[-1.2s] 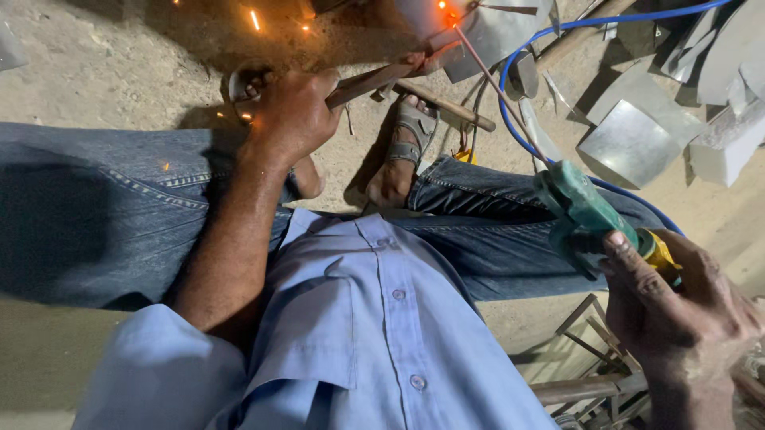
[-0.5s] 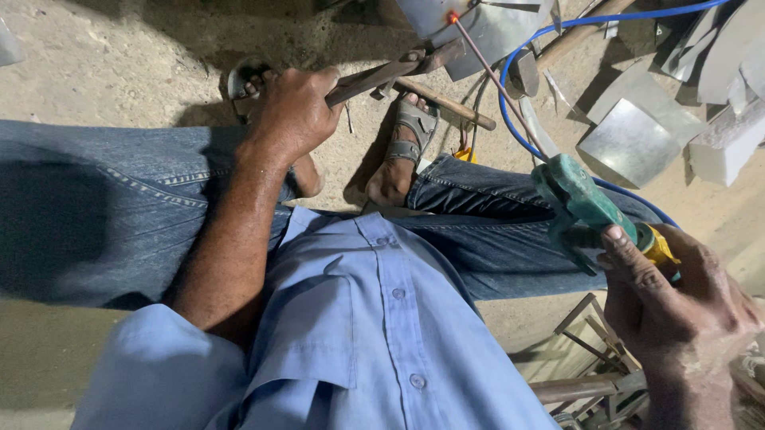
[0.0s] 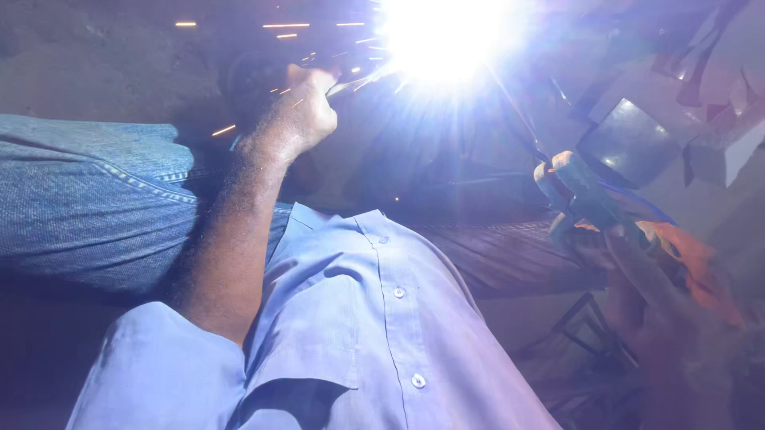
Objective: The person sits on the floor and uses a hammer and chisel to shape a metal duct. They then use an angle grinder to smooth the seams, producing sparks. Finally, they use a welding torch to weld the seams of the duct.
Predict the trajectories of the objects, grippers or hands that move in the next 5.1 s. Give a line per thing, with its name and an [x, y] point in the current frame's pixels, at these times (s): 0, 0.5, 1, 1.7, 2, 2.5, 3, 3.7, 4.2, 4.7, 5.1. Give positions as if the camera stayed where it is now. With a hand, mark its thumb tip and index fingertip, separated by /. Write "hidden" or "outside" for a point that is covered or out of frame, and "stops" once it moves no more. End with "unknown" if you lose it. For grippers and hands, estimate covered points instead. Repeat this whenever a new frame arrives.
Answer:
green welding electrode holder with rod: [591, 205] [654, 245] [715, 228] [546, 249] [564, 182] [555, 115] [565, 121] [563, 134] [636, 142] [676, 237] [595, 227]
long rusty metal pliers: [363, 81] [368, 82] [382, 85] [333, 63] [330, 60] [348, 67] [377, 68] [347, 59] [374, 62] [386, 64] [391, 68]
left hand: [321, 98]/[336, 85] [332, 100]/[331, 83] [351, 103]/[338, 98] [330, 93]/[321, 92] [326, 91]/[320, 84] [331, 90]/[314, 76] [353, 92]/[334, 83] [345, 108]/[322, 93] [350, 97]/[328, 87] [356, 97]/[331, 88] [365, 106]/[336, 93]
right hand: [636, 266]/[632, 249] [666, 278]/[664, 267] [732, 267]/[715, 257] [533, 247]/[548, 245] [539, 194]/[573, 190] [548, 137]/[574, 122] [514, 138]/[532, 118] [544, 143]/[583, 145] [584, 142]/[614, 137] [652, 292]/[701, 274] [605, 287]/[624, 258]

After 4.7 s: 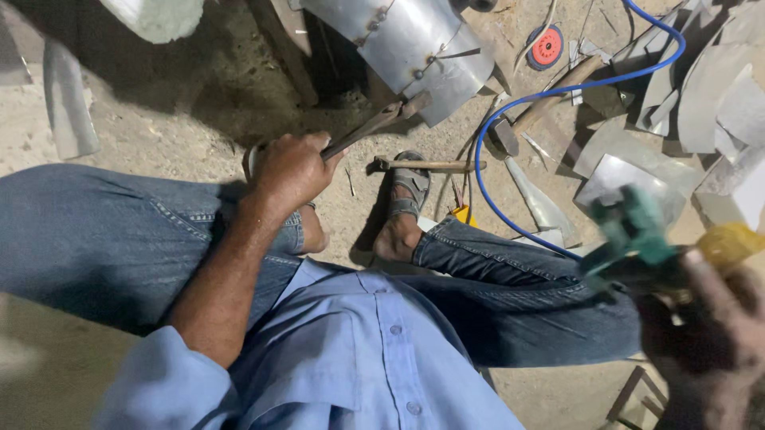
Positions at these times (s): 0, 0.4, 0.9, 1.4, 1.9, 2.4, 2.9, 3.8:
green welding electrode holder with rod: [639, 239] [560, 237] [546, 223] [542, 217] [542, 214] [541, 213] [547, 215] outside
long rusty metal pliers: [368, 127] [373, 130] [377, 130] [375, 131] [375, 130] [375, 130] [366, 132] [350, 137]
left hand: [344, 152]/[325, 149] [353, 161]/[330, 153] [354, 170]/[332, 152] [355, 170]/[331, 149] [355, 170]/[332, 152] [355, 170]/[333, 151] [334, 166]/[330, 154] [349, 171]/[321, 152]
right hand: [638, 301]/[670, 269] [586, 298]/[589, 260] [579, 281]/[573, 249] [581, 286]/[567, 240] [582, 281]/[568, 238] [583, 286]/[568, 236] [584, 271]/[580, 237] outside

